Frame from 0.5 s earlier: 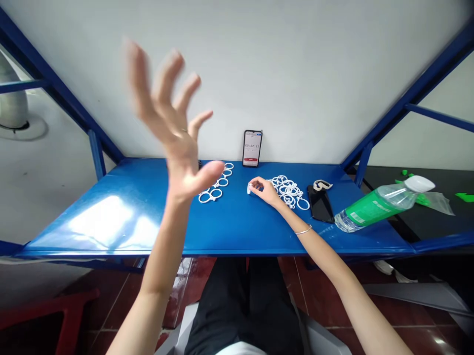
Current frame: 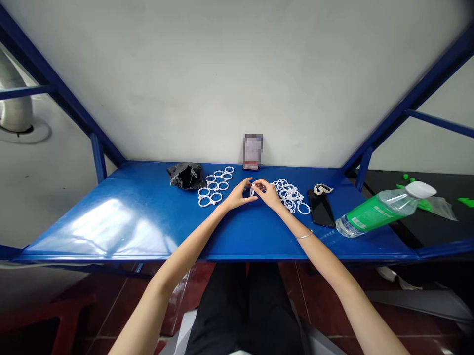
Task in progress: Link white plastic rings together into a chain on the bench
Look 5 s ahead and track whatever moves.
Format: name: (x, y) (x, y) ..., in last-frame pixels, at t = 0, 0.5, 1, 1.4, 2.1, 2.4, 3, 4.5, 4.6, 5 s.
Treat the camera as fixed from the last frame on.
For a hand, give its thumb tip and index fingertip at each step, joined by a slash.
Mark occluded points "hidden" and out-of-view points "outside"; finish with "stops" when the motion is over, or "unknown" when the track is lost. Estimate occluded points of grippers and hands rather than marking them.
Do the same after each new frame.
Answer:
left hand: (258, 198)/(254, 179) (256, 195)/(254, 186) (255, 193)/(255, 185) (251, 187)/(254, 193) (249, 185)/(250, 187) (254, 193)/(250, 181) (253, 191)/(249, 182) (299, 230)/(316, 219) (272, 193)/(276, 179) (254, 193)/(250, 176)

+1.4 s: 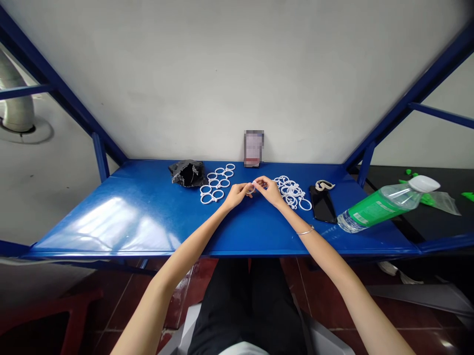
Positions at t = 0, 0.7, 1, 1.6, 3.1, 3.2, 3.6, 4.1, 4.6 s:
left hand: (253, 183)/(256, 190) (251, 181)/(252, 184) (256, 189)/(251, 178) (255, 187)/(251, 179) (302, 224)/(318, 213) (274, 189)/(278, 175) (256, 190)/(251, 172) (257, 188)/(253, 181) (255, 187)/(251, 181)

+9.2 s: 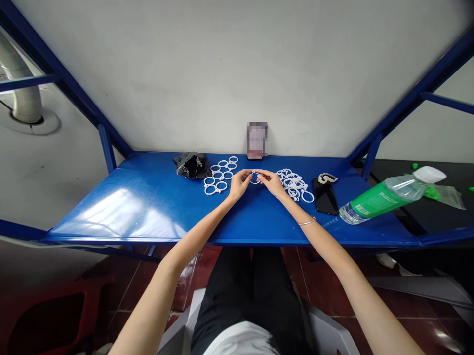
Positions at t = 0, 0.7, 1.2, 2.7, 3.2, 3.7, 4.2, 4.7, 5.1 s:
left hand: (254, 173)/(254, 172) (254, 175)/(255, 172) (254, 175)/(255, 173) (259, 176)/(258, 183) (259, 177)/(257, 184) (259, 177)/(256, 184) (258, 175)/(255, 182) (256, 173)/(252, 172) (257, 174)/(254, 174)
right hand: (257, 175)/(252, 171) (258, 175)/(252, 172) (259, 175)/(252, 172) (259, 176)/(259, 182) (257, 177)/(260, 184) (257, 177)/(260, 185) (257, 175)/(258, 182) (257, 173)/(256, 170) (257, 174)/(254, 172)

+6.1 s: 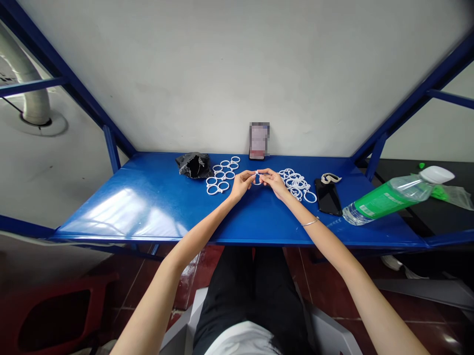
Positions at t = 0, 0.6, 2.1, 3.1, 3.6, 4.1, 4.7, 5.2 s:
left hand: (258, 175)/(257, 175) (259, 174)/(259, 177) (254, 166)/(254, 184) (262, 175)/(257, 164) (261, 175)/(257, 166) (259, 175)/(255, 167) (257, 177)/(255, 167) (258, 176)/(256, 172)

